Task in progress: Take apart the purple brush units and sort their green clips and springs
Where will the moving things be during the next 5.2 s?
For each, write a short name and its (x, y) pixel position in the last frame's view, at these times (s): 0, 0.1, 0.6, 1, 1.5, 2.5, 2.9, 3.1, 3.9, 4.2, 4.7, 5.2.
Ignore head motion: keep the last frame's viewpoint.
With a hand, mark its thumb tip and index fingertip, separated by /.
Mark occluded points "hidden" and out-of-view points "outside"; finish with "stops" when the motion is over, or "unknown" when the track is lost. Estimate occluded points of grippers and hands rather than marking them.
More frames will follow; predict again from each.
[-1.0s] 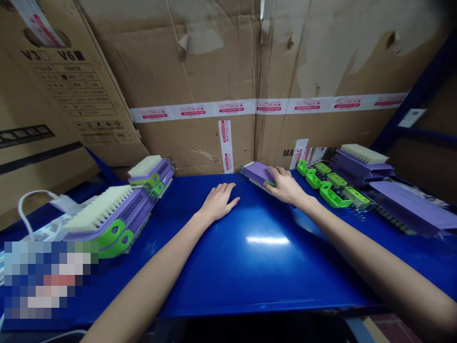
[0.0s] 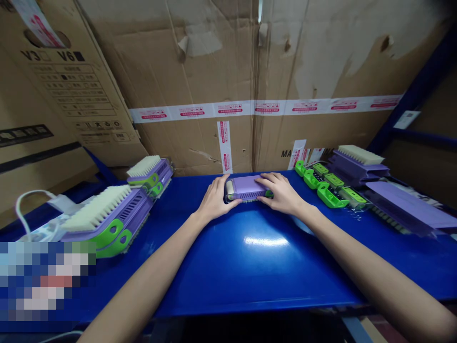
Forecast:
purple brush body: (249, 188) (249, 188) (250, 190) (249, 190) (250, 190) (259, 176) (258, 176) (258, 174) (251, 183) (243, 186) (249, 193) (238, 188)
clear plastic cap: (228, 191) (228, 191) (230, 193) (230, 193) (228, 193) (223, 188) (221, 188) (220, 187) (214, 181) stops
white soap block: (231, 188) (230, 188) (230, 190) (229, 191) (228, 193) (239, 171) (239, 166) (244, 159) (230, 174) (236, 175) (271, 199) (258, 189)
green U-shaped clip: (268, 193) (268, 193) hidden hidden hidden hidden hidden hidden hidden hidden (227, 181) (217, 184)
left hand: (240, 201)/(231, 174) (239, 201)/(231, 174) (236, 202)/(235, 176) (233, 200)/(234, 182) (236, 200)/(234, 180) (230, 193)/(221, 183) (227, 190)/(222, 177) (231, 189)/(224, 175) (248, 195)/(239, 177) (249, 197)/(233, 177) (249, 205)/(253, 188) (237, 196)/(246, 182)
right hand: (259, 197)/(255, 180) (259, 197)/(255, 180) (259, 197)/(252, 175) (261, 196)/(251, 176) (260, 197)/(252, 174) (263, 190)/(269, 161) (260, 189)/(269, 161) (259, 187)/(271, 162) (254, 197)/(260, 167) (253, 200)/(255, 170) (275, 185)/(276, 180) (282, 191)/(280, 187)

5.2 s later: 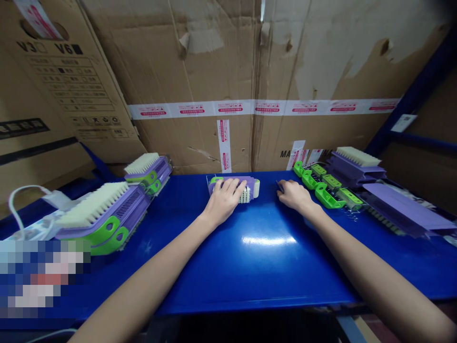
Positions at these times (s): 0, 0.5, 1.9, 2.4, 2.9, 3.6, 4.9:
white soap block: (256, 189) (254, 184) (253, 184) (252, 182) (261, 183) (254, 157) hidden
small screwdriver: (281, 188) (270, 181) (260, 184) (260, 187) (280, 185) hidden hidden
green U-shaped clip: (216, 183) (215, 181) (214, 181) (212, 182) (215, 184) (217, 183) (229, 179)
left hand: (236, 195)/(244, 182) (244, 199)/(243, 179) (252, 179)/(251, 174) (253, 180)/(253, 175) (263, 177)/(259, 175) (248, 152)/(245, 152) (233, 174)/(230, 175)
right hand: (280, 191)/(279, 187) (270, 181)/(265, 177) (266, 193)/(259, 184) (264, 195)/(256, 181) (281, 189)/(279, 184) (257, 187)/(266, 163) (260, 187)/(256, 175)

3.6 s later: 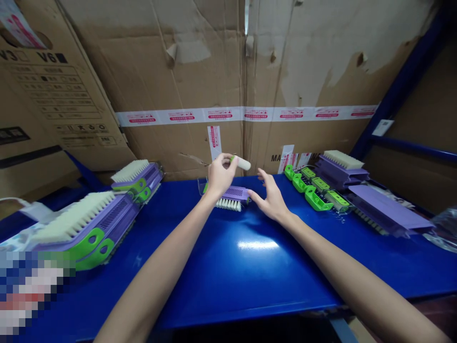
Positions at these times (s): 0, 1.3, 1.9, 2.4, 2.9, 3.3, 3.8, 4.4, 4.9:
purple brush body: (230, 196) (235, 191) (241, 191) (238, 196) (239, 193) (247, 189) (248, 191) (256, 180) (247, 184)
white soap block: (242, 163) hidden (202, 190) stops
green U-shaped clip: (207, 190) (220, 185) (224, 197) (221, 199) (217, 201) (216, 195) stops
metal coil spring: hidden hidden hidden hidden hidden (226, 196) (220, 187) (211, 176) (233, 183)
green slotted plate: hidden hidden hidden hidden hidden hidden hidden (228, 171) (252, 180)
left hand: (237, 158)/(235, 159) (223, 180)/(222, 181) (232, 201)/(229, 186) (226, 206)/(233, 183) (230, 206)/(229, 180) (226, 202)/(219, 195) (223, 197)/(223, 190) (199, 172)/(200, 176) (213, 176)/(216, 182)
right hand: (247, 192)/(256, 168) (250, 192)/(247, 180) (247, 203)/(248, 178) (252, 204)/(243, 178) (250, 204)/(248, 173) (255, 196)/(261, 171) (255, 195)/(261, 170) (260, 184)/(272, 165) (250, 190)/(255, 168)

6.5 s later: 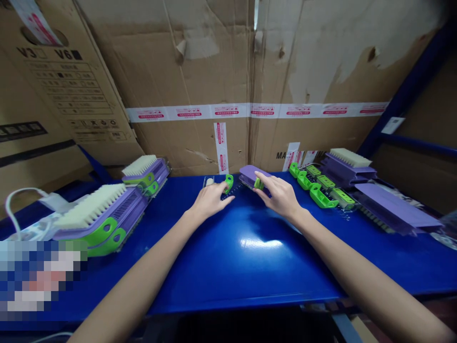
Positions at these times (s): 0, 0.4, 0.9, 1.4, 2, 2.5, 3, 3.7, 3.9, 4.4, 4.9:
clear plastic cap: (208, 182) (208, 182) (208, 182) (209, 188) (233, 182) (256, 202) (368, 214) (370, 225) (371, 228) (365, 221) (367, 223)
white soap block: (210, 182) (210, 182) (210, 182) (220, 181) (232, 180) (254, 200) (370, 212) (371, 222) (371, 225) (366, 219) (367, 221)
metal coil spring: (241, 189) (242, 198) (237, 200) (237, 200) (237, 200) (237, 200) (237, 200) (237, 200) (237, 200) (238, 200) (235, 190)
green slotted plate: (258, 183) (249, 195) (208, 181) (209, 183) (232, 174) (255, 194) (373, 209) (374, 218) (375, 221) (367, 214) (368, 216)
left hand: (234, 197)/(229, 191) (243, 200)/(246, 196) (208, 181)/(208, 185) (216, 188)/(207, 184) (225, 185)/(230, 177) (247, 204)/(257, 197) (237, 199)/(231, 194) (236, 206)/(231, 202) (236, 207)/(233, 203) (240, 218)/(238, 200) (240, 204)/(237, 190)
right hand: (255, 189)/(252, 172) (245, 200)/(240, 179) (256, 190)/(252, 180) (259, 190)/(255, 179) (250, 190)/(245, 174) (263, 204)/(255, 196) (379, 226)/(381, 211) unknown

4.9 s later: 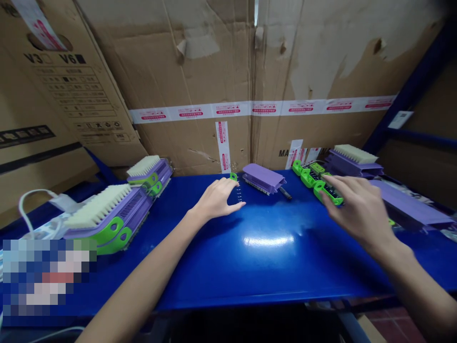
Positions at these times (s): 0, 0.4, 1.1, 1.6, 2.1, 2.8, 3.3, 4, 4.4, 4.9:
green U-shaped clip: (233, 178) (233, 178) (233, 178) (233, 178) (233, 178) (229, 183) (233, 181) (284, 212) (338, 216) (340, 211)
metal coil spring: (238, 189) (253, 196) (336, 184) (342, 199) (344, 204) (348, 214) (348, 214) (348, 214) hidden hidden
left hand: (243, 203)/(239, 188) (255, 211)/(253, 193) (234, 193)/(234, 179) (230, 192)/(231, 179) (230, 193)/(231, 180) (225, 193)/(225, 188) (226, 190)/(229, 189) (243, 200)/(245, 189) stops
right hand: (321, 191)/(322, 178) (250, 184)/(256, 166) (336, 178)/(335, 175) (335, 187)/(338, 187) (336, 187)/(334, 182) (325, 175)/(328, 174) (266, 180)/(263, 167) (289, 217)/(287, 212) (337, 221)/(340, 219) (338, 214)/(340, 206)

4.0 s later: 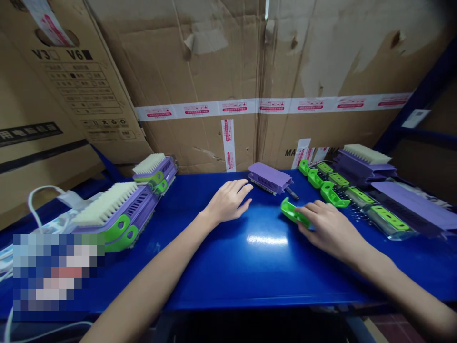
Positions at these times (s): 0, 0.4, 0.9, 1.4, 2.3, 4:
purple brush body: (269, 178) (269, 178) (269, 178) (269, 178) (252, 187) (247, 188)
green U-shaped clip: (296, 213) (351, 219) (353, 214) (355, 215) (361, 219) (361, 219)
left hand: (250, 199)/(252, 189) (248, 197)/(251, 187) (248, 197)/(250, 187) (246, 203)/(243, 193) (243, 197)/(242, 186) (244, 194)/(235, 186)
right hand: (298, 218)/(295, 213) (348, 224)/(350, 221) (349, 216)/(351, 208) (305, 189)/(309, 179) (257, 198)/(261, 170) (268, 296)/(247, 298)

